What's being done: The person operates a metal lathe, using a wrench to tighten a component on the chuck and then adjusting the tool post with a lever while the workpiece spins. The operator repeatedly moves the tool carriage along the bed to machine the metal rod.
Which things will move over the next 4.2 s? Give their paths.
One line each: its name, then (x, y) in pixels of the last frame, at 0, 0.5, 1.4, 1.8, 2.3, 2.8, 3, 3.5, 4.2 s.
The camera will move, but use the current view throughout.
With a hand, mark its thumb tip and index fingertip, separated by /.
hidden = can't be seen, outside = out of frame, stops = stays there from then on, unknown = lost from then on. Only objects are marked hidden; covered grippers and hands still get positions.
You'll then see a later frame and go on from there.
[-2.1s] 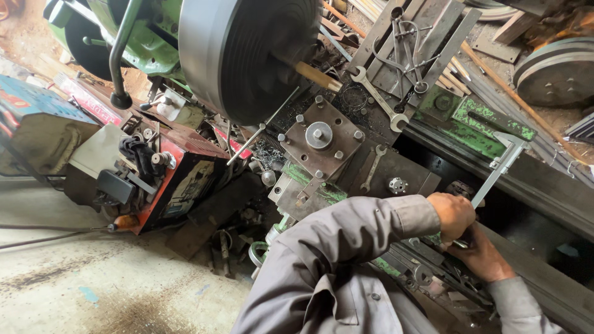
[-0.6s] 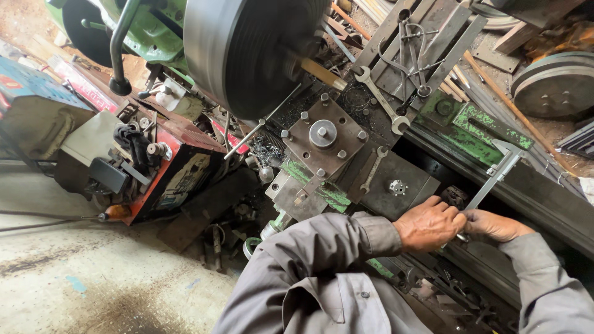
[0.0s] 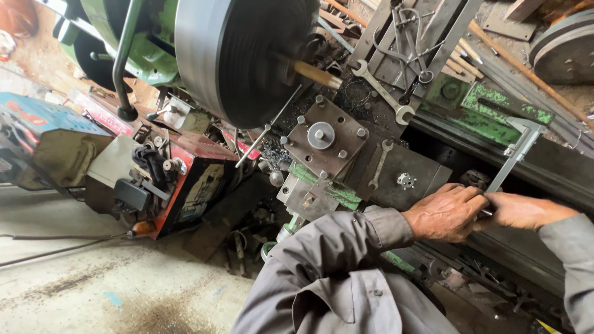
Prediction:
steel ball crank handle: (484, 211) (481, 217) (484, 222) (478, 232) (475, 230) (474, 233) (474, 235) (471, 234) (477, 231)
left hand: (471, 222)/(482, 202) (467, 228)/(476, 198) (475, 221)/(474, 209) (475, 220)/(473, 213) (463, 230)/(469, 209) (460, 233)/(467, 221) (455, 236)/(470, 224) (468, 220)/(475, 202) (470, 218)/(488, 196)
right hand: (472, 229)/(469, 214) (488, 221)/(493, 204) (479, 231)/(474, 226) (480, 231)/(462, 221) (473, 242)/(459, 213) (464, 242)/(466, 217) (461, 240)/(469, 215) (460, 236)/(465, 216) (465, 219)/(452, 201)

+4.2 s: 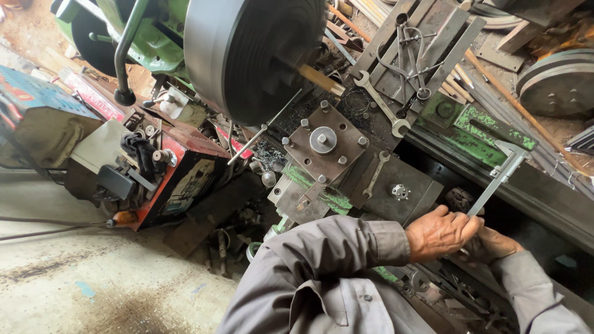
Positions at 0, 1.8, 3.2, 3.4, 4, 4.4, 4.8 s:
left hand: (459, 235)/(478, 216) (472, 221)/(490, 191) (459, 235)/(460, 224) (461, 231)/(462, 223) (456, 241)/(460, 231) (450, 248)/(456, 237) (450, 250)/(456, 240)

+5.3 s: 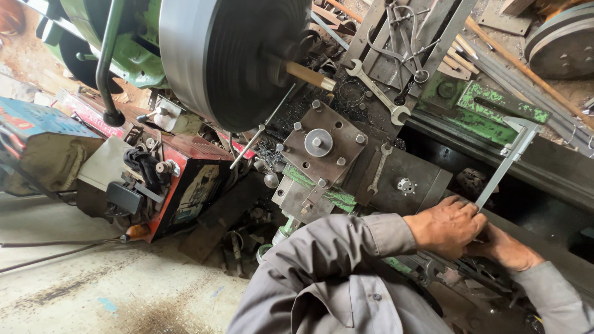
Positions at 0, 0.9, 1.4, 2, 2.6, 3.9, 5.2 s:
steel ball crank handle: (477, 239) (481, 240) (483, 240) hidden hidden (471, 222) (514, 216)
small green handwheel: (265, 253) (265, 253) (265, 253) (265, 253) (265, 253) (275, 263) (278, 262)
left hand: (467, 247)/(473, 221) (472, 223)/(478, 201) (474, 224)/(481, 206) (481, 229)/(487, 208) (477, 232)/(504, 212) (278, 278)/(265, 260) (287, 280)/(272, 265)
right hand: (463, 247)/(459, 221) (462, 235)/(467, 205) (491, 218)/(474, 209) (478, 221)/(460, 209) (479, 226)/(459, 210) (465, 245)/(483, 204) (517, 229)/(483, 223)

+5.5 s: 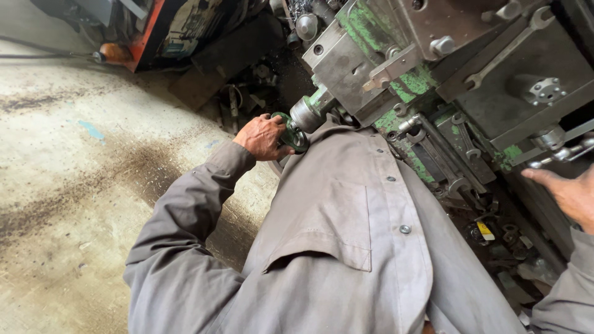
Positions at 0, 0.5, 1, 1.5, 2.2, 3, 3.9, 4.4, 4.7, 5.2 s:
steel ball crank handle: (562, 154) (570, 152) (570, 147) (551, 138) (527, 149) (530, 147) (530, 151) (543, 149) (540, 150) (547, 152)
small green handwheel: (290, 134) (291, 132) (290, 132) (292, 127) (300, 124) stops
left hand: (295, 154)/(282, 132) (301, 155)/(285, 132) (303, 150)/(283, 125) (324, 146)/(316, 130) (452, 174)/(474, 167) (483, 173)/(529, 171) (502, 173)/(548, 161) (507, 171)/(552, 155) (508, 171)/(553, 154) (518, 167)/(562, 148)
right hand: (559, 162)/(516, 158) (534, 164)/(550, 163) (535, 164)/outside (515, 146)/outside (526, 163)/(564, 124) (518, 168)/(543, 129) (518, 163)/(519, 132) (517, 169)/(503, 141) (512, 168)/(502, 148) (515, 168)/(501, 156)

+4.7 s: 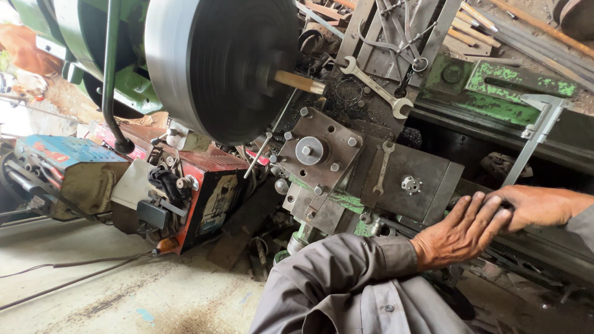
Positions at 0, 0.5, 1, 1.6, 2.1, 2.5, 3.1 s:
left hand: (485, 237)/(502, 211) (490, 230)/(504, 203) (495, 226)/(509, 197) (509, 209)/(528, 190) (514, 207)/(519, 182) (504, 207)/(508, 180) (499, 215)/(498, 184)
right hand: (504, 230)/(485, 215) (504, 230)/(487, 222) (516, 208)/(509, 205) (535, 216)/(544, 218) (517, 217)/(515, 216) (507, 217)/(485, 211) (495, 199)/(478, 185)

